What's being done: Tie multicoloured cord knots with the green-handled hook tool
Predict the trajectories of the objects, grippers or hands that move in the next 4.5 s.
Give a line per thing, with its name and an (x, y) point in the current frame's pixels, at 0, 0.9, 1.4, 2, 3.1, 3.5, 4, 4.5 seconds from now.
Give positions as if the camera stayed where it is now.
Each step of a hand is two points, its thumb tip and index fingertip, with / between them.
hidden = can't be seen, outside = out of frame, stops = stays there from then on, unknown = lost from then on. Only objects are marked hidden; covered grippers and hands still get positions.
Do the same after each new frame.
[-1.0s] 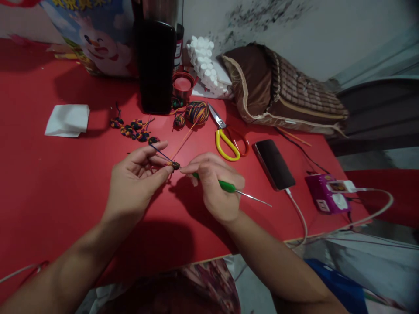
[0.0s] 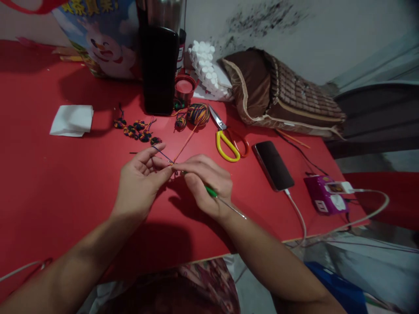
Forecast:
green-handled crochet hook: (209, 189) (188, 196) (197, 194) (204, 186) (204, 170) (200, 167) (198, 166) (195, 165)
multicoloured knotted cord piece: (175, 168) (171, 166) (170, 160) (169, 164) (177, 166) (176, 164) stops
left hand: (179, 166)/(166, 145) (174, 165)/(167, 140) (168, 159)/(169, 134) (164, 161)/(175, 149) (179, 166)/(175, 146) (179, 163)/(174, 145) (180, 164)/(170, 139) (177, 163)/(171, 144)
right hand: (181, 174)/(172, 169) (173, 179)/(164, 169) (175, 179)/(171, 171) (179, 175)/(175, 173) (193, 161)/(184, 162) (192, 157)/(184, 161) (191, 155)/(183, 160) (191, 156)/(178, 156)

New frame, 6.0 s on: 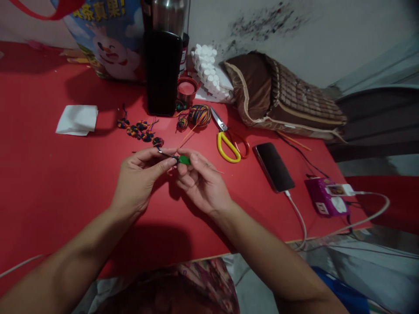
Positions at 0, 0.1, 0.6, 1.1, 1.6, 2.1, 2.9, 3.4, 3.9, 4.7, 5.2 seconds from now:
green-handled crochet hook: (191, 162) (192, 162) (198, 166) (195, 167) (196, 169) (195, 170) (197, 167) (197, 169) (202, 167) (212, 174) (201, 161)
multicoloured knotted cord piece: (175, 161) (175, 161) (176, 163) (176, 161) (175, 161) (173, 160) (171, 161) (168, 163) (167, 162) (158, 172) (172, 163)
left hand: (180, 158)/(173, 150) (181, 159)/(173, 147) (181, 161)/(171, 140) (180, 161)/(173, 140) (179, 160)/(172, 140) (179, 161)/(172, 143) (176, 160)/(170, 138) (174, 161)/(172, 142) (173, 162)/(170, 138) (165, 175)/(175, 152) (177, 165)/(176, 142)
right hand: (190, 153)/(179, 151) (191, 155)/(182, 153) (191, 159)/(183, 158) (190, 161)/(182, 157) (186, 161)/(179, 160) (185, 167)/(178, 160) (189, 167)/(181, 154) (191, 171)/(181, 156) (197, 168)/(185, 156) (204, 177)/(190, 169) (200, 157)/(189, 147)

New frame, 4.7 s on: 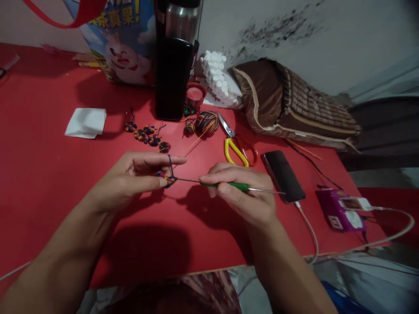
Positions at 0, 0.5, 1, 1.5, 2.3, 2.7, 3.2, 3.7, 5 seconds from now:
green-handled crochet hook: (225, 185) (212, 170) (209, 170) (228, 172) (229, 172) (229, 171) (221, 150) (219, 152) (206, 163)
multicoloured knotted cord piece: (166, 179) (181, 170) (185, 167) (201, 174) (198, 175) (196, 175) (185, 153) (194, 155) (179, 163)
left hand: (173, 183)/(184, 160) (186, 173)/(186, 149) (187, 171)/(186, 155) (181, 171)/(192, 171) (168, 162)/(184, 157) (153, 165)/(175, 159) (148, 164)/(170, 150) (166, 168)/(163, 149) (167, 148)/(183, 150)
right hand: (215, 188)/(202, 179) (212, 166)/(200, 155) (202, 166)/(188, 154) (235, 167)/(212, 161) (230, 164)/(210, 159) (231, 163)/(207, 157) (222, 137)/(198, 130) (221, 145)/(205, 140) (201, 157)/(188, 151)

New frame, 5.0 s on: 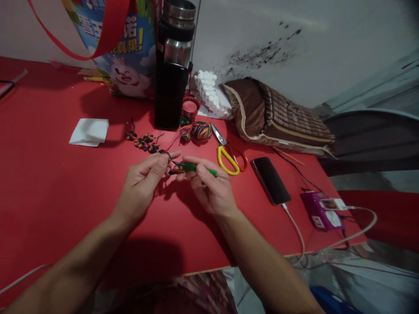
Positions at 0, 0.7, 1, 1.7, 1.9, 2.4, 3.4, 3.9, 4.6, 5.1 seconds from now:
green-handled crochet hook: (200, 169) (193, 171) (197, 171) (197, 179) (196, 181) (193, 172) (192, 181) (200, 171) (213, 174) (212, 172)
multicoloured knotted cord piece: (177, 169) (175, 168) (177, 169) (175, 172) (174, 170) (172, 170) (176, 169) (177, 177) (180, 187) (176, 178)
left hand: (166, 156)/(180, 157) (176, 166)/(171, 146) (178, 167)/(171, 146) (178, 167)/(173, 146) (178, 166)/(171, 146) (179, 168)/(174, 146) (175, 169)/(162, 136) (182, 177)/(178, 150) (183, 184)/(186, 159) (179, 173)/(178, 151)
right hand: (195, 164)/(184, 158) (189, 167)/(179, 159) (192, 167)/(181, 157) (188, 174)/(177, 161) (185, 178)/(174, 163) (192, 167)/(180, 159) (182, 179)/(172, 164) (199, 160)/(184, 165) (205, 166)/(195, 176) (205, 161)/(194, 169)

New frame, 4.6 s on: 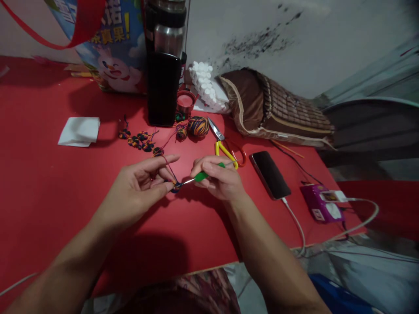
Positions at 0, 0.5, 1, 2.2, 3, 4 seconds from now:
green-handled crochet hook: (209, 172) (209, 169) (203, 174) (180, 197) (193, 197) (204, 177)
multicoloured knotted cord piece: (175, 187) (171, 178) (166, 167) (165, 168) (162, 165) (177, 184)
left hand: (178, 184)/(181, 157) (174, 172)/(172, 148) (168, 162)/(160, 141) (167, 167)/(159, 140) (160, 166)/(159, 133) (182, 179)/(179, 151)
right hand: (201, 163)/(191, 174) (201, 158)/(190, 167) (192, 163)/(179, 167) (163, 187)/(160, 172) (171, 187)/(167, 176) (197, 167)/(185, 173)

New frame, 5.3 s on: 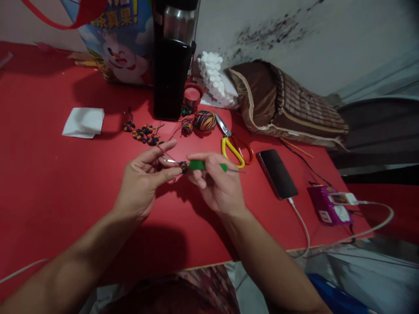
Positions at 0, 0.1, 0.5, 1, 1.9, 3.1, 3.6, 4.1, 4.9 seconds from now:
green-handled crochet hook: (208, 166) (205, 164) (205, 166) (204, 163) (201, 164) (202, 165) (200, 165) (197, 174) (204, 168)
multicoloured knotted cord piece: (183, 167) (182, 163) (183, 166) (183, 166) (180, 164) (181, 164) (177, 162) (177, 164) (174, 160)
left hand: (186, 169)/(176, 142) (185, 168)/(173, 140) (184, 167)/(175, 139) (186, 168)/(178, 145) (183, 164)/(178, 143) (184, 163)/(174, 139) (181, 159)/(171, 139) (183, 160)/(170, 135) (180, 157)/(168, 130)
right hand: (205, 152)/(187, 158) (206, 148)/(188, 152) (205, 152)/(187, 155) (202, 149)/(186, 154) (199, 149)/(185, 151) (204, 154)/(188, 152) (199, 153)/(186, 154) (192, 170)/(182, 151) (202, 163)/(190, 152)

